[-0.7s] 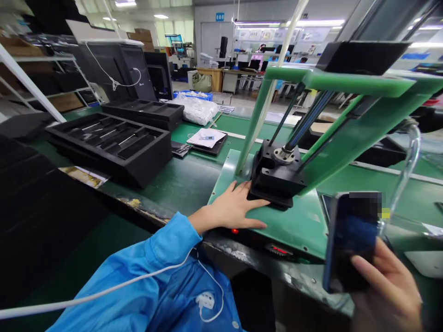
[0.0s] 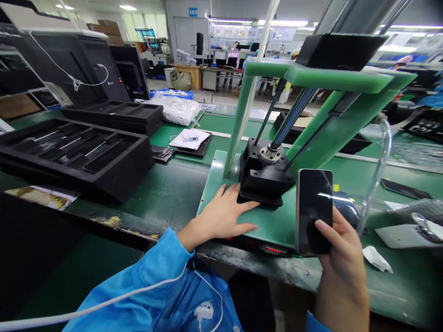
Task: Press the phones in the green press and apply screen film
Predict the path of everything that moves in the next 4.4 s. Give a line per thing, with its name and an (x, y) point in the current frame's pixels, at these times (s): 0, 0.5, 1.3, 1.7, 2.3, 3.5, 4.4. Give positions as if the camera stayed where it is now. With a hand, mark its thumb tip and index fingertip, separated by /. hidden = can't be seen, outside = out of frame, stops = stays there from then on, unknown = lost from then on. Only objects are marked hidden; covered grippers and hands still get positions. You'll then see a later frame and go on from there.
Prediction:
black smartphone with yellow film tab: (315, 212) (316, 212) (316, 213) (322, 213) (325, 212) (321, 207) (322, 209)
right hand: (313, 219)/(313, 200) (315, 219)/(316, 200) (317, 221)/(316, 202) (322, 222)/(323, 202) (324, 222)/(326, 202) (321, 219)/(325, 199) (320, 219)/(325, 199)

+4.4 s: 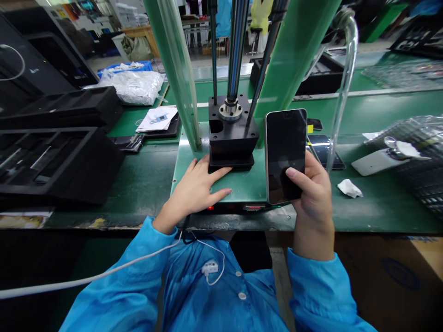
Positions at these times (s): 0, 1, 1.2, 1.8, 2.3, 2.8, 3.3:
black smartphone with yellow film tab: hidden hidden hidden hidden hidden (226, 156) (126, 217)
black smartphone with yellow film tab: (286, 157) (286, 156) (286, 156) (286, 156) (292, 156) (296, 205) (227, 143)
left hand: (229, 190)/(231, 168) (229, 191)/(231, 168) (229, 191)/(231, 168) (229, 191)/(230, 168) (236, 185)/(227, 163) (215, 159)/(220, 151) (117, 260)/(138, 238)
right hand: (285, 168)/(289, 146) (285, 168)/(289, 146) (285, 168)/(289, 146) (284, 168)/(289, 145) (289, 170)/(293, 147) (302, 202)/(287, 171) (230, 143)/(226, 140)

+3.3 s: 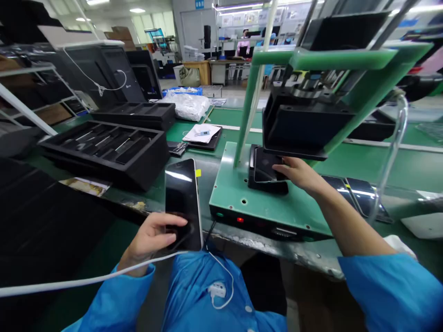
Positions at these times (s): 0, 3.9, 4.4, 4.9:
right hand: (271, 166)/(267, 163) (206, 137)/(211, 139) unknown

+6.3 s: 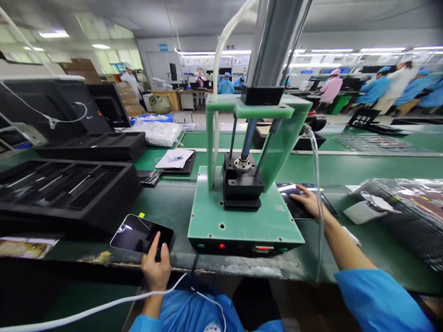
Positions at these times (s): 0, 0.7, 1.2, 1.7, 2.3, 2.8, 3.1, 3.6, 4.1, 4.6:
black smartphone with yellow film tab: (142, 236) (144, 236) (212, 226) (243, 224) (242, 220) (245, 217) (245, 223) (250, 220) (246, 217) (247, 216)
left hand: (164, 243)/(160, 233) (161, 246)/(159, 233) (241, 278)/(214, 230) (214, 216)/(220, 212) (208, 217)/(216, 223) (222, 231)/(234, 229) (225, 215)/(228, 210) (223, 209)/(222, 212) (223, 207)/(224, 209) (223, 206)/(224, 206)

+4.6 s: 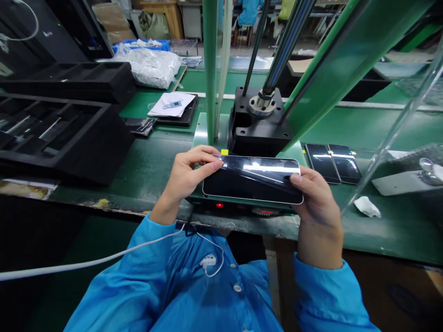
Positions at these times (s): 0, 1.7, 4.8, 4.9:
black smartphone with yellow film tab: (253, 179) (240, 166) (51, 135) (51, 135)
left hand: (221, 164)/(223, 165) (227, 198)/(220, 190) (146, 112)/(146, 116) (155, 114)/(156, 122)

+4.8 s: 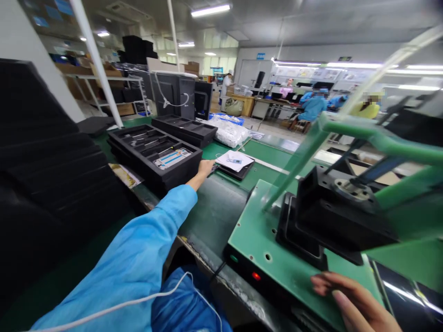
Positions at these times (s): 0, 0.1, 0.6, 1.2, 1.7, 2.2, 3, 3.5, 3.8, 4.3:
black smartphone with yellow film tab: (299, 231) (299, 231) (299, 231) (301, 234) (248, 252) (231, 257) (208, 215) (205, 213) (223, 210) (219, 210)
black smartphone with yellow film tab: (401, 297) (401, 297) (401, 297) (410, 301) (401, 296) (405, 298) (331, 274) (306, 224) (304, 226) (306, 230)
left hand: (224, 163)/(221, 165) (231, 169)/(227, 173) (305, 272)/(301, 236) (307, 245)/(312, 240) (235, 273)/(237, 271) (218, 290)/(211, 275) (211, 253)/(215, 245) (210, 246)/(222, 236) (229, 256)/(233, 220) (236, 266)/(233, 218)
right hand: (333, 290)/(322, 278) (332, 289)/(321, 277) (338, 292)/(324, 283) (426, 322)/(415, 319) (386, 303)/(399, 313) (393, 288)/(422, 299) (358, 286)/(340, 248) (317, 232)/(312, 230) (319, 261)/(314, 243) outside/(348, 304)

